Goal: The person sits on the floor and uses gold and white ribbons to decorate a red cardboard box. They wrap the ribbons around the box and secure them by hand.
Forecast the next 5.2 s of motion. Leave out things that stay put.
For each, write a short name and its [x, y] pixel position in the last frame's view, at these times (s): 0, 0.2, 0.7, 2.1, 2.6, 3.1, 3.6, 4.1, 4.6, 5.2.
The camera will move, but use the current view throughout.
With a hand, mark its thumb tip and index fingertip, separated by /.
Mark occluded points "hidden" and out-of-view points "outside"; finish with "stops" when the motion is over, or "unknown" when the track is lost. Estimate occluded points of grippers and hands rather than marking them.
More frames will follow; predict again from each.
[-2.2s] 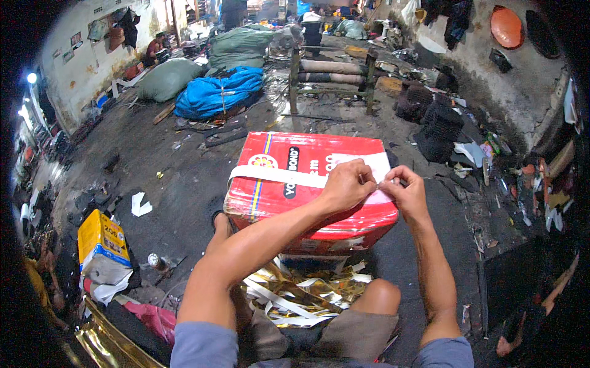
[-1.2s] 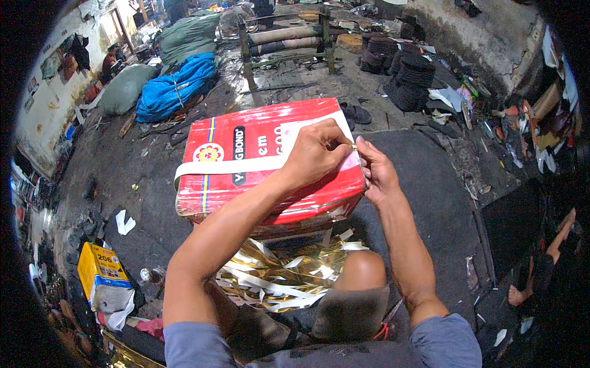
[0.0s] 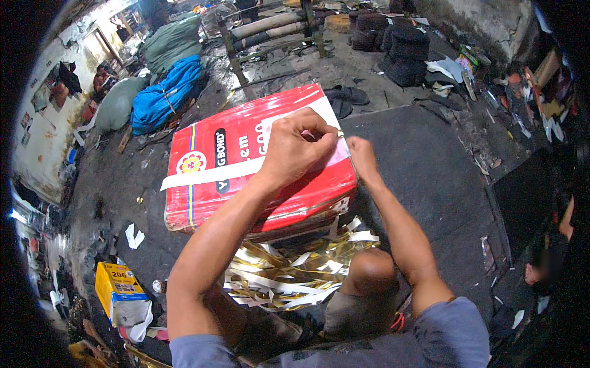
gold and white ribbon strip: [249, 167] [251, 161] [342, 158] hidden [373, 185] [368, 175] hidden hidden hidden hidden
gold and white ribbon strip: hidden hidden hidden hidden hidden hidden [347, 221] [293, 217] [221, 164] [217, 164]
left hand: [332, 136]/[332, 136] [331, 134]/[330, 133] [334, 134]/[331, 138] [336, 146]/[343, 138] [345, 169]/[348, 119] [337, 196]/[344, 171] [335, 275]/[349, 250] [248, 218]/[247, 214] [149, 173]/[146, 168] [322, 144]/[315, 126]
right hand: [343, 141]/[343, 148] [344, 170]/[346, 178] [350, 193]/[351, 196] [369, 195]/[375, 195] [405, 189]/[401, 194] [335, 220]/[331, 220] [354, 217]/[353, 212] [357, 225]/[356, 222] [313, 139]/[319, 134] [330, 142]/[330, 122]

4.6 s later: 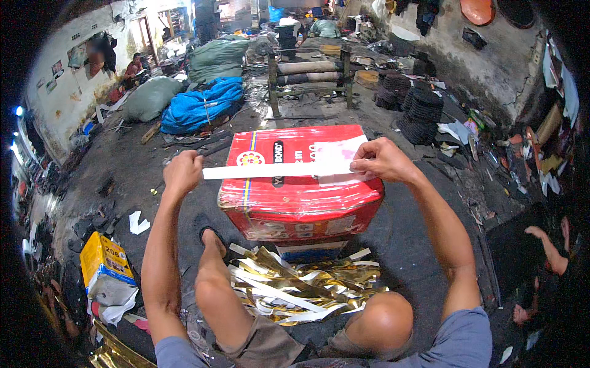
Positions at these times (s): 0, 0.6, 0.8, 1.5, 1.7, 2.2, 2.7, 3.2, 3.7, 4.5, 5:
gold and white ribbon strip: [277, 170] [274, 169] [279, 171] [269, 167] [268, 168] [269, 170] [283, 174] [281, 175] [290, 176] [376, 192] [363, 202]
left hand: [201, 161]/[198, 156] [360, 170]/[357, 158] [359, 169]/[358, 162] [364, 169]/[362, 166] [361, 168]/[359, 167] [360, 163]/[357, 162] [371, 162]/[369, 163] [371, 161]/[369, 162] [370, 162]/[370, 162] [372, 163]/[371, 162] [367, 163]/[367, 163]
right hand: [354, 166]/[357, 165] [366, 170]/[368, 157] [369, 169]/[371, 161] [374, 170]/[373, 163] [372, 167]/[373, 163] [368, 161]/[374, 156] [379, 157]/[381, 167] [371, 143]/[374, 152] [363, 175]/[362, 183] [359, 221]/[359, 225] [361, 240]/[362, 242]

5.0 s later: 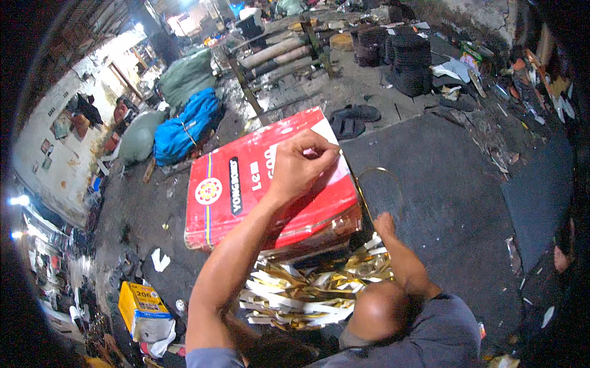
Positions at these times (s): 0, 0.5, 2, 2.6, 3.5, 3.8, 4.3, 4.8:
gold and white ribbon strip: hidden hidden [261, 233] [243, 196] [243, 194] [247, 191] [245, 192] [250, 192]
left hand: [334, 153]/[334, 151] [328, 159]/[336, 152] [230, 255]/[231, 251] [321, 171]/[314, 150] [328, 164]/[326, 159] [322, 162]/[321, 160] [322, 158]/[320, 156] [337, 149]/[337, 151]
right hand: [375, 220]/[377, 221] [380, 218]/[385, 218] [344, 206]/[348, 195] [324, 167]/[324, 148] [338, 164]/[335, 152] [334, 157]/[336, 149] [329, 145]/[341, 146] [352, 138]/[356, 153]

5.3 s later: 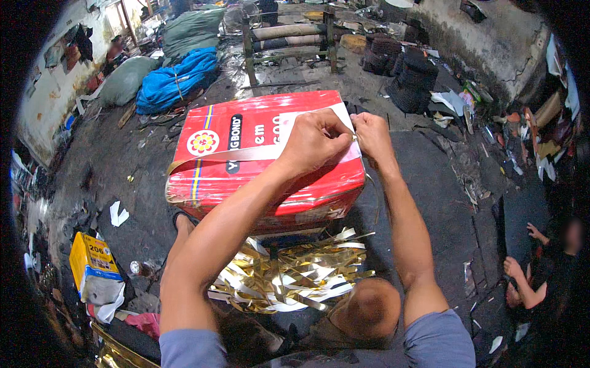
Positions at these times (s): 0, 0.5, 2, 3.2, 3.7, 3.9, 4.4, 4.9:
gold and white ribbon strip: [243, 155] [253, 152] [364, 180] hidden hidden hidden hidden hidden
gold and white ribbon strip: hidden hidden hidden [340, 263] [212, 160] [242, 152] [227, 154] [225, 144]
left hand: [346, 136]/[344, 137] [346, 133]/[343, 135] [343, 141]/[348, 136] [329, 278]/[321, 268] [146, 168]/[146, 171] [186, 136]/[182, 114] [336, 141]/[329, 135] [340, 143]/[334, 138]
right hand: [351, 115]/[351, 127] [342, 146]/[339, 154] [357, 211]/[360, 213] [332, 283]/[315, 232] [336, 162]/[337, 165] [331, 139]/[334, 133] [344, 139]/[345, 132] [353, 142]/[352, 133]

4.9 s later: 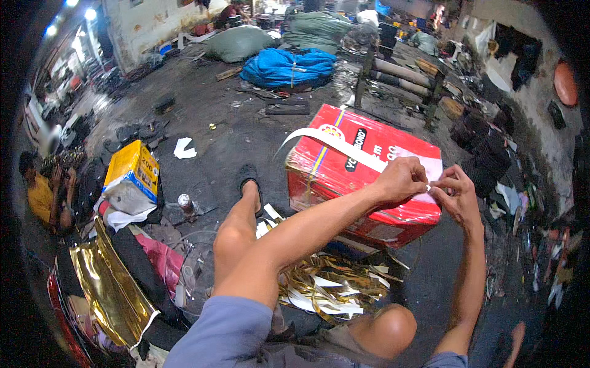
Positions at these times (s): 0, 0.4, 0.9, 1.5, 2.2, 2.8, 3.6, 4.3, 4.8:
gold and white ribbon strip: [341, 145] [347, 147] [346, 153] [350, 158] [375, 166] [429, 219] [430, 223] [474, 201] [452, 208]
left hand: [427, 189]/[424, 183] [425, 181]/[423, 180] [437, 184]/[431, 183] [434, 185]/[432, 185] [432, 183]/[430, 182] [426, 181]/[424, 180] [428, 181]/[431, 179] [429, 186]/[436, 185] [431, 189]/[438, 186]
right hand: [436, 192]/[438, 186] [435, 184]/[437, 185] [441, 181]/[443, 195] [442, 166]/[442, 175] [410, 205]/[407, 212] [390, 230]/[388, 234] [392, 254]/[394, 255] [424, 260]/[416, 266] [444, 162]/[439, 175]

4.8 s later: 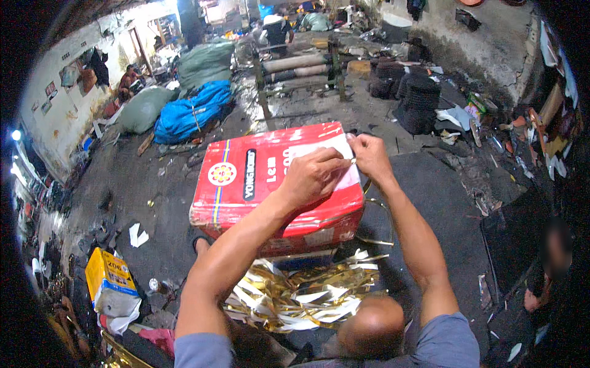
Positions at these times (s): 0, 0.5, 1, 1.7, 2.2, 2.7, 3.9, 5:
gold and white ribbon strip: [366, 184] [378, 180] [381, 242] stops
gold and white ribbon strip: hidden hidden hidden [238, 193] [247, 186] [243, 190] [255, 191] [250, 192]
left hand: [340, 172]/[346, 164] [361, 182]/[360, 148] [348, 264]/[351, 251] [184, 207]/[186, 215] [334, 172]/[329, 162] [330, 178]/[327, 173] [337, 167]/[332, 170] [340, 164]/[340, 163]
right hand: [347, 134]/[351, 148] [391, 166]/[403, 166] [308, 308]/[313, 301] [347, 172]/[349, 177] [339, 167]/[343, 159] [340, 179]/[345, 174] [346, 156]/[352, 170] [344, 166]/[342, 175]

